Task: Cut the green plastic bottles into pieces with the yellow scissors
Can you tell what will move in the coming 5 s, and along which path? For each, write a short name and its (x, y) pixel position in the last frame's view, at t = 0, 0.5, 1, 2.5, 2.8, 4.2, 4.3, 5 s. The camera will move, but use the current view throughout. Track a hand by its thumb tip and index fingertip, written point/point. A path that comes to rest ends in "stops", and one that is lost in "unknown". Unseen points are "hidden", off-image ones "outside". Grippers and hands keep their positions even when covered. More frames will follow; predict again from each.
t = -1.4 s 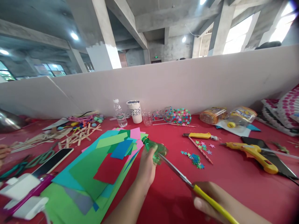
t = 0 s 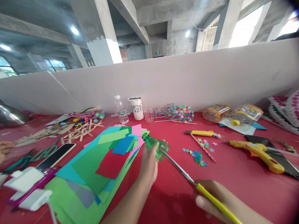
green plastic bottle top: (157, 147) (157, 147) (157, 147) (158, 146) (161, 147) (163, 148) stops
left hand: (159, 142)/(157, 140) (159, 142)/(157, 140) (159, 142)/(157, 140) (159, 142)/(156, 138) (161, 145)/(156, 139) (165, 147)/(165, 142) stops

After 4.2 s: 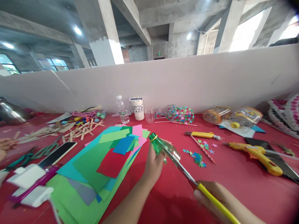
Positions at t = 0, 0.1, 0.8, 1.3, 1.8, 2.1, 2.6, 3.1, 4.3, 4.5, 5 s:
yellow-handled scissors: (198, 185) (198, 184) (198, 185) (200, 182) (201, 180) (197, 184) (198, 183) (197, 181) (198, 182) (197, 182) (196, 174)
right hand: (201, 195)/(204, 210) (201, 193)/(203, 210) (225, 199)/(212, 208) (195, 184)/(196, 204) (194, 182)/(199, 210) (195, 187)/(194, 209) (203, 188)/(207, 206) (195, 183)/(197, 203) (194, 183)/(205, 207) (196, 183)/(201, 207) (188, 176)/(199, 195)

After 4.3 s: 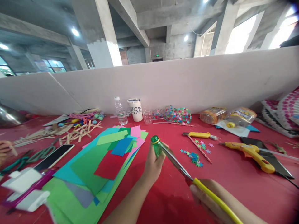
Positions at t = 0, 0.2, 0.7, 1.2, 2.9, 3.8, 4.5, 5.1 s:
green plastic bottle top: (160, 149) (160, 149) (159, 150) (176, 163) (179, 169) (155, 148) (157, 150) (158, 149)
yellow-handled scissors: (194, 181) (194, 181) (193, 174) (196, 170) (197, 171) (195, 186) stops
left hand: (165, 150)/(164, 145) (165, 151)/(164, 145) (158, 150)/(159, 141) (178, 158)/(177, 153) (177, 168)/(183, 161) (156, 141)/(159, 142) (160, 143)/(161, 145) (160, 143)/(160, 146)
right hand: (190, 183)/(201, 206) (193, 183)/(198, 206) (186, 176)/(196, 195) (188, 175)/(194, 181) (185, 177)/(193, 185) (192, 202)/(194, 207) (191, 197)/(197, 210) (189, 197)/(197, 208)

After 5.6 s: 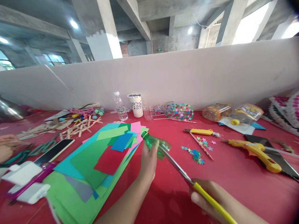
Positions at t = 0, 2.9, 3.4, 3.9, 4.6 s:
green plastic bottle top: (157, 146) (162, 147) stops
left hand: (157, 140)/(156, 140) (164, 146)/(164, 144) (164, 147)/(162, 143) stops
right hand: (188, 194)/(193, 206) (212, 196)/(211, 209) (207, 195)/(206, 209) (196, 184)/(203, 204) (186, 188)/(208, 201)

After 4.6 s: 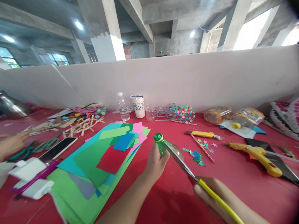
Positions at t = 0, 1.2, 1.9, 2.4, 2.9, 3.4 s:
green plastic bottle top: (166, 147) (155, 141) stops
left hand: (167, 150)/(164, 144) (159, 140)/(157, 137) (154, 141)/(155, 136) (152, 144)/(154, 136) (152, 145)/(154, 137) (156, 139)/(157, 137)
right hand: (189, 187)/(209, 201) (191, 187)/(202, 204) (195, 191)/(203, 201) (196, 192)/(201, 204) (195, 191)/(198, 199) (195, 190)/(201, 202)

